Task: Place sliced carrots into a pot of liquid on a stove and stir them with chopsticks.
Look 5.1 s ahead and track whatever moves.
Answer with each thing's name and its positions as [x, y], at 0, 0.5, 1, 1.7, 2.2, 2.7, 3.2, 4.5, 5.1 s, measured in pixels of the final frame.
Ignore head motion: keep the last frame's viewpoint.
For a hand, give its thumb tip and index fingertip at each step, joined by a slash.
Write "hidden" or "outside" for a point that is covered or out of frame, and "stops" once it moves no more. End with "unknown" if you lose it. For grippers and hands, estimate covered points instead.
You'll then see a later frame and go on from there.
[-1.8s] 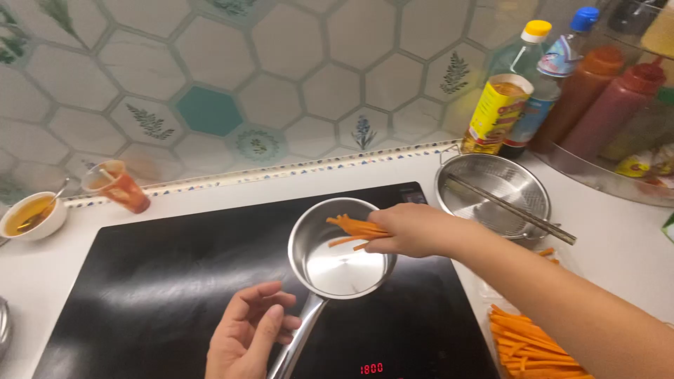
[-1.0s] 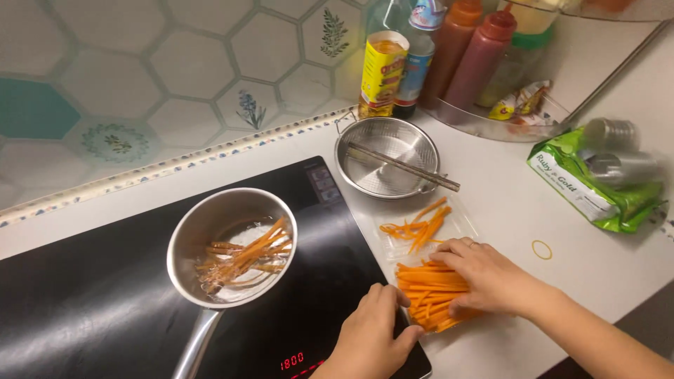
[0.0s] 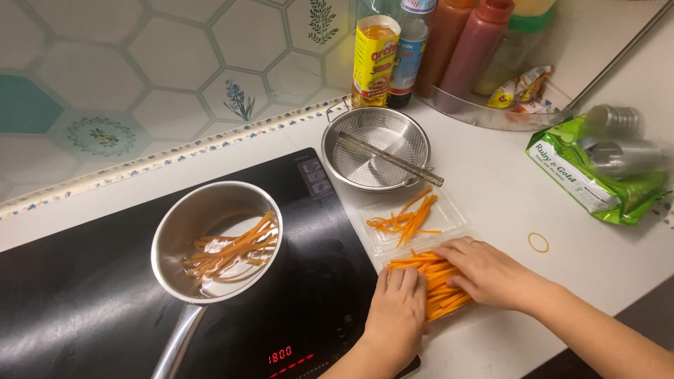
handful of carrot strips: hidden [432, 268] [438, 269] [441, 267] [434, 261] [435, 247] [443, 239] [335, 180] [235, 248]
left hand: [426, 333]/[418, 277] [427, 326]/[420, 274] [431, 331]/[421, 275] [432, 331]/[409, 268] [435, 330]/[389, 258] [435, 331]/[387, 258] [433, 323]/[384, 259] [401, 277]/[398, 268] [382, 264]/[379, 257]
right hand: [451, 281]/[435, 249] [443, 278]/[435, 255] [445, 284]/[440, 262] [449, 282]/[447, 277] [442, 283]/[439, 265] [449, 267]/[430, 250] [454, 263]/[438, 250] [334, 203]/[316, 187] [335, 231]/[334, 220]

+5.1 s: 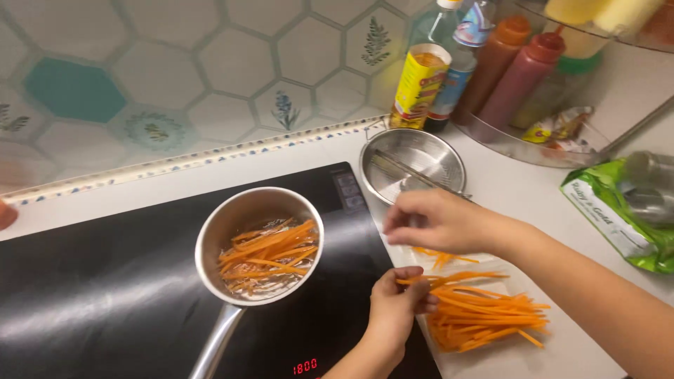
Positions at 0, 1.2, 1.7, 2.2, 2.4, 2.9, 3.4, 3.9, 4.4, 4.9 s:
handful of carrot strips: hidden [487, 291] [481, 289] [480, 262] [483, 245] [493, 229] [505, 226] [488, 242] [404, 220] [259, 268]
left hand: [425, 281]/[421, 274] [463, 317]/[453, 274] [453, 297]/[453, 271] [440, 300]/[446, 259] [460, 320]/[459, 270] [485, 318]/[476, 309] [488, 294]/[481, 294] [491, 277]/[488, 279] [375, 242]/[346, 212] [195, 367]/[194, 352]
right hand: [394, 241]/[390, 232] [502, 336]/[485, 312] [496, 327]/[487, 306] [495, 282]/[478, 278] [492, 267]/[474, 260] [496, 245]/[488, 248] [512, 243]/[496, 233] [509, 257]/[491, 247] [405, 251]/[395, 233] [294, 238]/[288, 225]

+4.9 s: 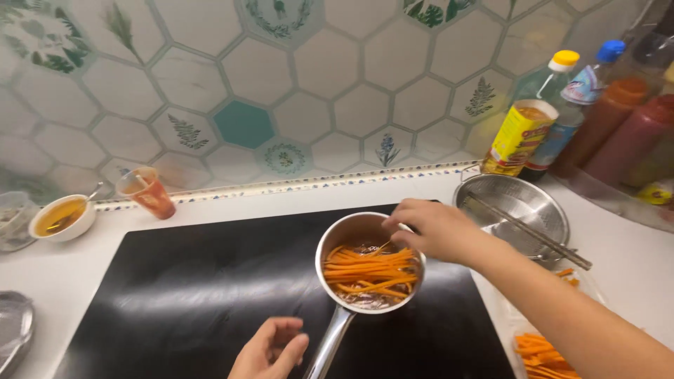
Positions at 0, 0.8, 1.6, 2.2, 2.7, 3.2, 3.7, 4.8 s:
pair of chopsticks: [529, 230] [503, 184] [400, 269] [411, 239] [417, 243] [419, 230] [405, 243] [411, 240]
steel saucepan: [370, 262] [357, 252] [357, 251] [356, 250] stops
left hand: [304, 339]/[300, 328] [319, 353]/[314, 336] [314, 360]/[305, 321] [315, 363]/[305, 320] [313, 370]/[304, 319] [300, 360]/[290, 314] [295, 354]/[286, 314] [299, 351]/[289, 317]
right hand: [400, 239]/[393, 228] [503, 171]/[478, 171] [371, 269]/[367, 262] [392, 242]/[387, 236] [389, 250]/[392, 245] [405, 235]/[401, 235] [383, 245]/[378, 242] [385, 238]/[385, 242]

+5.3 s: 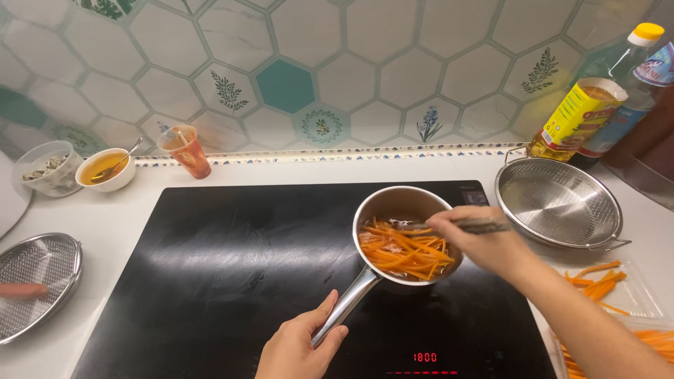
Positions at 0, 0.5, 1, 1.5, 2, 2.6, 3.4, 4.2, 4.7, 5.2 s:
pair of chopsticks: [451, 226] [447, 236] [455, 238] [458, 235] [479, 229] [470, 213] [478, 220] [469, 227] [459, 228] [482, 208]
right hand: [433, 224]/[432, 226] [434, 233]/[427, 231] [435, 237]/[432, 232] [437, 221]/[437, 231] [459, 222]/[455, 227] [449, 202]/[450, 210] [462, 212]/[456, 219] [456, 210]/[445, 218] [452, 199]/[445, 230] [500, 172]/[473, 205]

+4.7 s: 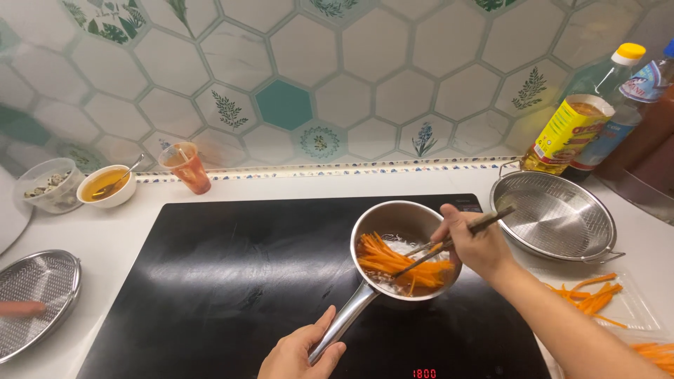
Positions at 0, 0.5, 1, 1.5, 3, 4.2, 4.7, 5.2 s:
pair of chopsticks: [453, 240] [475, 220] [463, 231] [471, 223] [447, 261] [453, 243] [478, 240] [469, 238]
right hand: [445, 212]/[439, 243] [491, 185]/[467, 217] [454, 206]/[446, 234] [453, 214]/[446, 217] [428, 258]/[430, 255] [438, 231]/[432, 240] [478, 210]/[460, 237] [453, 228]/[447, 234]

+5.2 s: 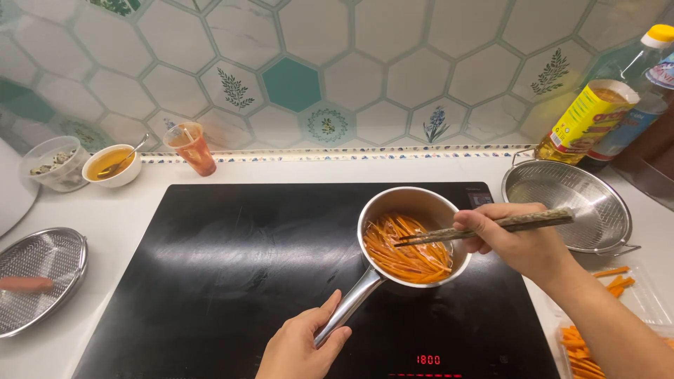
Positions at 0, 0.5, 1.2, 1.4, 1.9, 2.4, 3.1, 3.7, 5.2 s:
pair of chopsticks: [482, 228] [479, 230] [556, 165] [497, 184] [473, 214] [485, 213] [486, 230] [467, 232] [446, 233]
right hand: [466, 217]/[459, 223] [469, 210]/[457, 234] [540, 125]/[517, 169] [469, 162]/[468, 194] [455, 199]/[447, 211] [472, 192]/[459, 207] [463, 214]/[468, 235] [449, 222]/[446, 230] [433, 223]/[429, 229]

